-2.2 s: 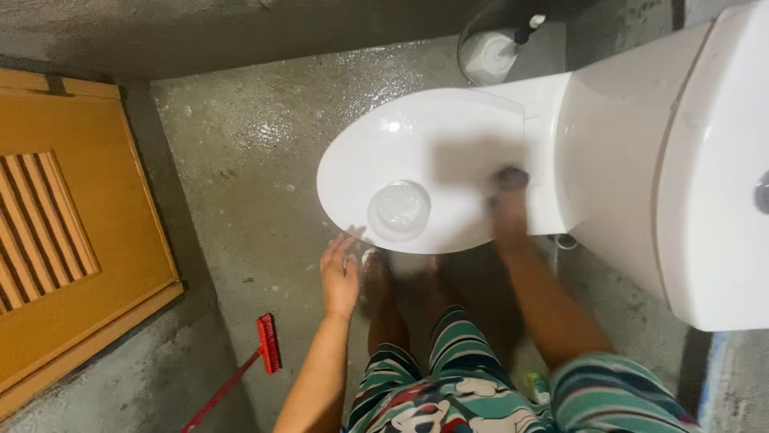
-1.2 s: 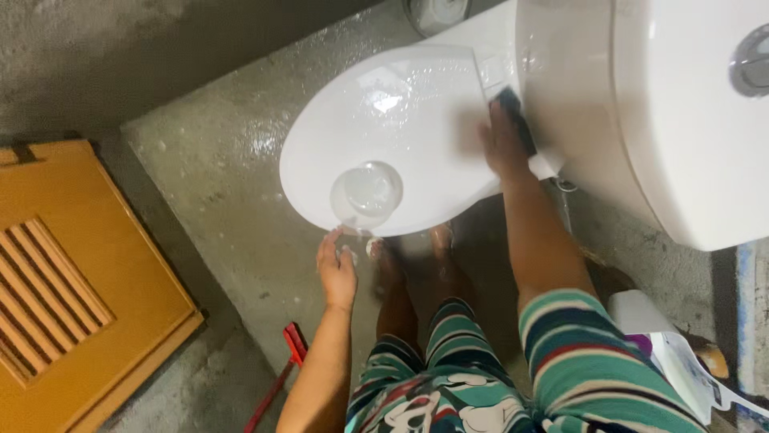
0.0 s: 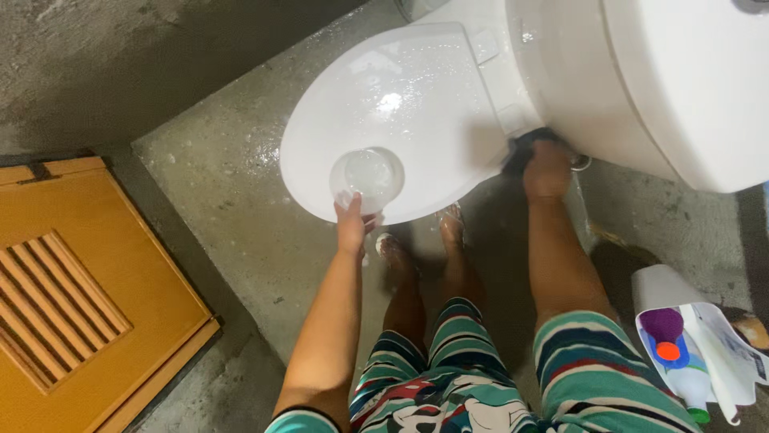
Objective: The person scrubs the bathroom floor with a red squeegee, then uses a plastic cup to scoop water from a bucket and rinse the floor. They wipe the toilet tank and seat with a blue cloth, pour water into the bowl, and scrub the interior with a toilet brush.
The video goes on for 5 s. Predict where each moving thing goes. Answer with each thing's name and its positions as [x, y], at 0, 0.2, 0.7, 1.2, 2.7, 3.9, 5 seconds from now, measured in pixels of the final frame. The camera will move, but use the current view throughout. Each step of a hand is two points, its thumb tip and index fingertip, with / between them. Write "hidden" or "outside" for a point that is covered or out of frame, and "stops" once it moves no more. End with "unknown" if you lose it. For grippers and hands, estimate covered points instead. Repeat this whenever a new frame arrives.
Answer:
clear plastic cup: [367, 179] [356, 190] [301, 253] [305, 248] [335, 217] [341, 231] [341, 231]
blue cloth: [529, 147] [503, 143] [378, 107] [441, 96] [386, 196] [472, 177] hidden
left hand: [354, 197]/[341, 193] [343, 209]/[332, 196] [295, 274]/[296, 263] [296, 271]/[295, 257] [325, 243]/[310, 227] [355, 255]/[303, 244] [496, 347]/[483, 330]
right hand: [537, 156]/[537, 145] [512, 154]/[513, 142] [358, 144]/[363, 111] [415, 133]/[416, 97] [380, 220]/[371, 194] [479, 196]/[476, 178] [732, 293]/[719, 277]

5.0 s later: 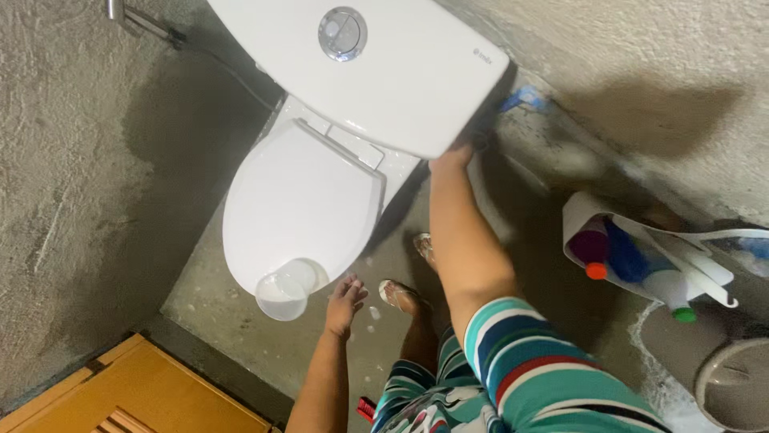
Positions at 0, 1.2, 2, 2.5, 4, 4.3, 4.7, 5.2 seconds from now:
clear plastic cup: [286, 291] [286, 291] [286, 291] [286, 291] [263, 244] [282, 265] [325, 258] [347, 215]
blue cloth: hidden [195, 108] [169, 37] [215, 136] [257, 217] [281, 227] [353, 151] [367, 201]
left hand: [357, 285]/[358, 279] [229, 318]/[238, 308] [215, 303]/[222, 294] [227, 312]/[223, 307] [274, 273]/[262, 281] [289, 296]/[284, 301] [324, 285]/[313, 289] [346, 235]/[340, 231]
right hand: [457, 116]/[459, 111] [209, 148]/[181, 116] [172, 83]/[172, 67] [208, 150]/[214, 146] [262, 220]/[257, 211] [294, 231]/[281, 228] [358, 160]/[356, 149] [367, 183]/[363, 185]

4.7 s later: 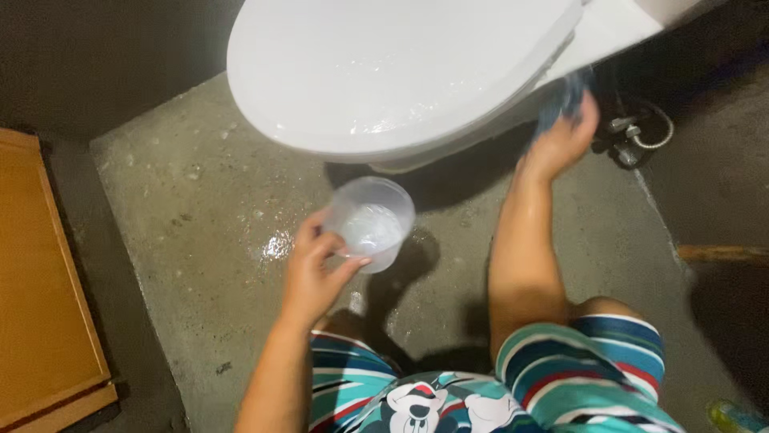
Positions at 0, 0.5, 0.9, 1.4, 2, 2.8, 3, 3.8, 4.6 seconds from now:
clear plastic cup: [369, 224] [432, 196] [401, 225] [403, 219] [373, 227] [365, 234] [369, 227] [338, 248] [245, 276]
blue cloth: [565, 103] [441, 207] hidden hidden hidden [547, 112] [539, 110] [329, 193] hidden
left hand: [367, 261]/[341, 251] [431, 217]/[427, 203] [403, 247]/[389, 248] [407, 237]/[394, 239] [377, 245]/[364, 248] [371, 243]/[355, 245] [373, 243]/[358, 244] [335, 262]/[321, 266] [236, 291]/[226, 301]
right hand: [563, 122]/[564, 107] [461, 187]/[454, 185] [537, 88]/[545, 68] [608, 68]/[603, 58] [572, 84]/[575, 73] [533, 128]/[536, 119] [506, 147]/[534, 113] [339, 229]/[332, 190] [315, 189]/[305, 173]

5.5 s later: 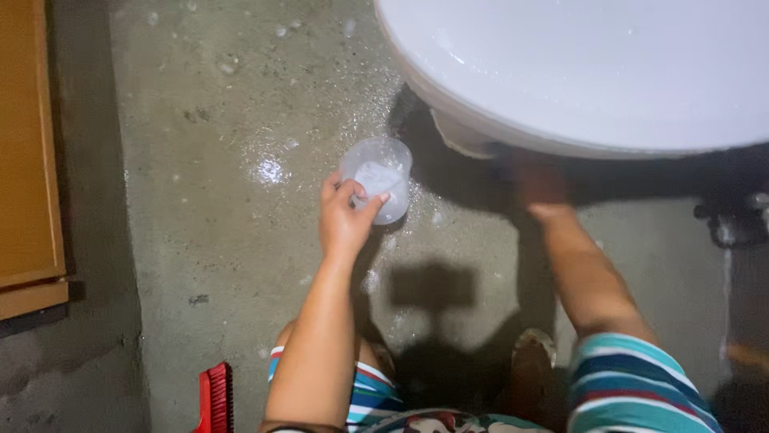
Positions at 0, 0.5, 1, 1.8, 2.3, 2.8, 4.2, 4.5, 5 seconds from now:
clear plastic cup: [376, 178] [403, 207] [398, 222] [311, 174] [39, 84] outside outside outside outside
blue cloth: [511, 166] [534, 192] [571, 235] [443, 26] outside outside outside outside outside
white toilet lid: [589, 60] [589, 60] [589, 60] [589, 60] [589, 60] [589, 60] [589, 60] [589, 60] [647, 49]
left hand: [384, 199]/[361, 200] [409, 222]/[385, 220] [403, 234]/[380, 231] [325, 203]/[296, 205] [75, 180]/outside outside outside outside outside
right hand: [525, 156]/[532, 138] [589, 167]/[575, 149] [584, 233]/[584, 224] [407, 80]/outside outside outside outside outside outside

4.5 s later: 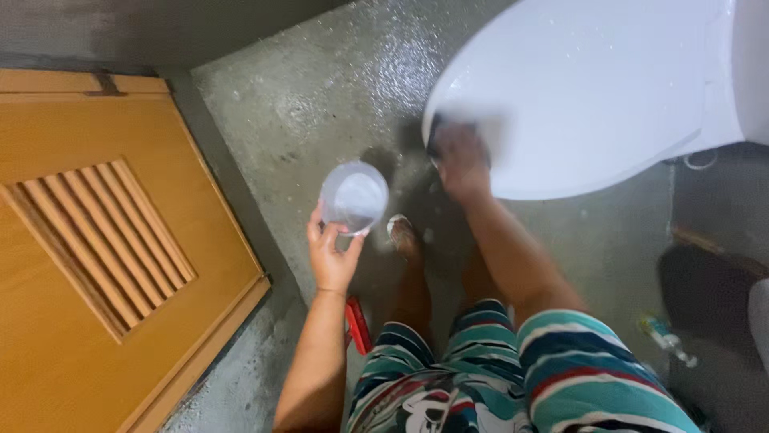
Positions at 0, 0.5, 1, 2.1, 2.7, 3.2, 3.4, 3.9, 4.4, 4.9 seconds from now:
clear plastic cup: [353, 197] [350, 202] [374, 201] [643, 211] [767, 196] outside outside [766, 190] [743, 225] outside
blue cloth: [449, 136] [466, 82] [693, 51] outside outside outside outside outside outside outside
white toilet lid: [567, 91] [574, 106] [677, 88] outside stops
left hand: [364, 232]/[346, 232] [359, 236]/[343, 235] [380, 236]/[363, 231] [628, 251]/[614, 246] [738, 239]/[726, 234] [741, 215]/[736, 207] [731, 215]/[727, 202] [731, 228]/[726, 218] [725, 260]/[709, 257] outside/[757, 259]
right hand: [446, 157]/[447, 138] [444, 111]/[438, 109] [636, 117]/[642, 97] outside outside outside outside outside outside outside

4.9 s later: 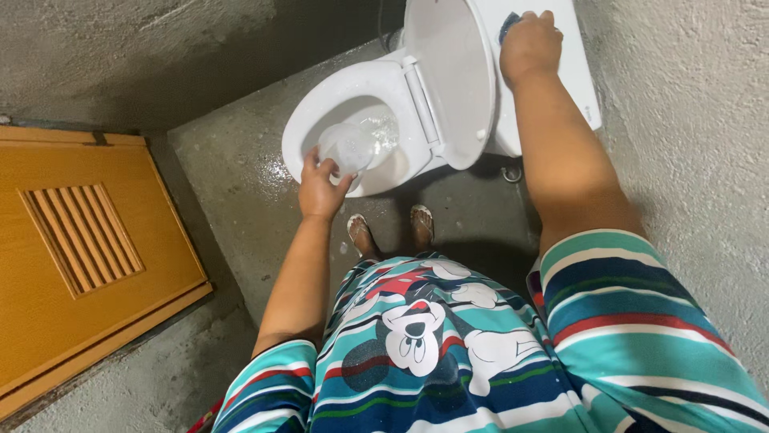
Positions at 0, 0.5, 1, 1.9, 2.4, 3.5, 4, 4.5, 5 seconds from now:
clear plastic cup: [346, 149] [389, 120] [389, 76] [306, 106] [297, 115] [310, 121] [289, 125] [292, 126] [297, 118]
blue cloth: [509, 26] [509, 25] [567, 117] [430, 23] [388, 123] [464, 101] [333, 75] [459, 28] outside
left hand: [352, 178]/[335, 178] [391, 153]/[375, 148] [399, 94]/[399, 81] [311, 125]/[299, 124] [304, 134]/[292, 135] [314, 139]/[302, 139] [299, 142]/[287, 144] [302, 143]/[290, 144] [305, 139]/[292, 141]
right hand: [520, 40]/[523, 37] [518, 32]/[518, 24] [566, 128]/[561, 119] [425, 17]/[428, 20] [383, 132]/[381, 122] [455, 112]/[457, 89] [329, 88]/[323, 74] [456, 32]/[460, 41] outside

